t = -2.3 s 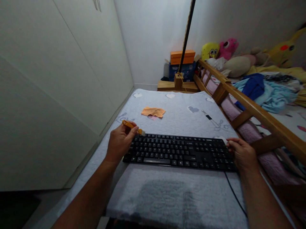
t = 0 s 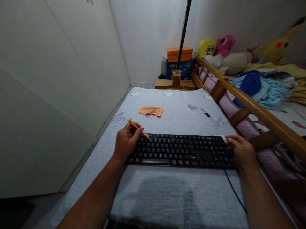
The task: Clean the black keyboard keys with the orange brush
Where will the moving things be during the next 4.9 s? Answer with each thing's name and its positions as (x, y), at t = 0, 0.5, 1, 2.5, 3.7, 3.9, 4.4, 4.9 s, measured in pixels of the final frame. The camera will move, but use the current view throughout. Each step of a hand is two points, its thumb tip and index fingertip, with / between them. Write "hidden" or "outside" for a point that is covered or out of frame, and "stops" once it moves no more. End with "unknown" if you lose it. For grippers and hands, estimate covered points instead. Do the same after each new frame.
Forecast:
small orange brush: (139, 130) (139, 128) (141, 129) (137, 134) (124, 129) stops
left hand: (142, 128)/(140, 128) (143, 127)/(141, 127) (144, 129)/(143, 128) (140, 135)/(141, 136) (128, 127)/(127, 128) stops

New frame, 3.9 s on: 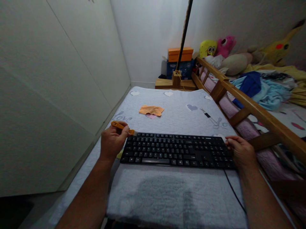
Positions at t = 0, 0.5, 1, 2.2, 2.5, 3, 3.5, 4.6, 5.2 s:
small orange brush: (124, 128) (124, 128) (124, 130) (125, 126) (125, 126) (123, 126) (126, 126) (125, 126) (130, 125)
left hand: (128, 127)/(127, 127) (128, 126)/(127, 126) (127, 127)/(126, 125) (131, 125)/(127, 123) (131, 125)/(126, 120) (127, 123)/(121, 117) (131, 124)/(125, 118) (129, 124)/(123, 117) (133, 123)/(129, 119)
right hand: (225, 139)/(226, 138) (225, 139)/(226, 138) (225, 140)/(226, 138) (226, 139)/(226, 138) (225, 139)/(226, 138) (225, 139)/(226, 138) (225, 139)/(226, 138) (226, 139)/(225, 138) (233, 138)/(234, 137)

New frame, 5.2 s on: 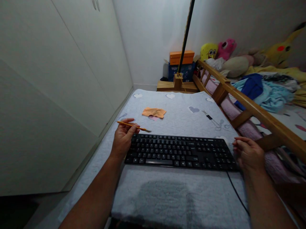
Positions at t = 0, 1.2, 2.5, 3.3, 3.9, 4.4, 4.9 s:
small orange brush: (134, 127) (157, 127) (156, 126) (161, 126) (169, 126) (173, 126) (174, 127)
left hand: (138, 125)/(134, 121) (125, 125)/(123, 117) (134, 128)/(136, 126) stops
right hand: (235, 140)/(236, 139) (158, 124)/(158, 127) (156, 124)/(156, 126) (161, 124)/(161, 126) (167, 123)/(168, 125) (172, 124)/(173, 126) (172, 124)/(173, 127)

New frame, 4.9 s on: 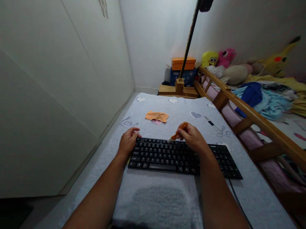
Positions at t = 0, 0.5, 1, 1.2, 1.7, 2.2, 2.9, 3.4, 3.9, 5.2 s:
small orange brush: (178, 132) (186, 131) (193, 137) (190, 138) (192, 140) (194, 138) (196, 143) (204, 144) (206, 143) (197, 139)
right hand: (177, 130)/(177, 132) (185, 128)/(185, 131) (193, 134)/(191, 137) (190, 135)/(189, 139) (192, 136)/(191, 140) (193, 135)/(192, 139) (195, 144)/(192, 145) (203, 144)/(200, 146) (207, 144)/(203, 146) (196, 138)/(194, 139)

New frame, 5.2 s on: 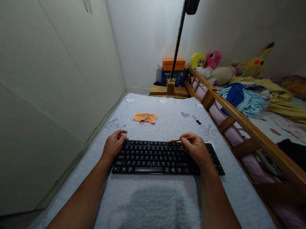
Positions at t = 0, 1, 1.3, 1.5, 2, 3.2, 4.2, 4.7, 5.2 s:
small orange brush: (182, 139) (194, 139) (192, 140) (191, 141) (192, 143) (198, 143) (205, 144) stops
right hand: (181, 138)/(179, 140) (194, 139)/(193, 139) (193, 141)/(190, 140) (192, 144)/(187, 144) (192, 140)/(187, 143) (197, 141)/(194, 145) (203, 141)/(202, 145) (204, 139)/(202, 146) (203, 140)/(201, 148)

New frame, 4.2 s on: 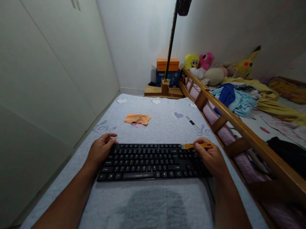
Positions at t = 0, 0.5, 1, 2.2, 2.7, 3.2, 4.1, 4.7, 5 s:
right hand: (195, 142)/(194, 147) (195, 141)/(194, 148) (194, 142)/(193, 150) (198, 141)/(196, 145) (197, 141)/(194, 147) (200, 139)/(197, 143) stops

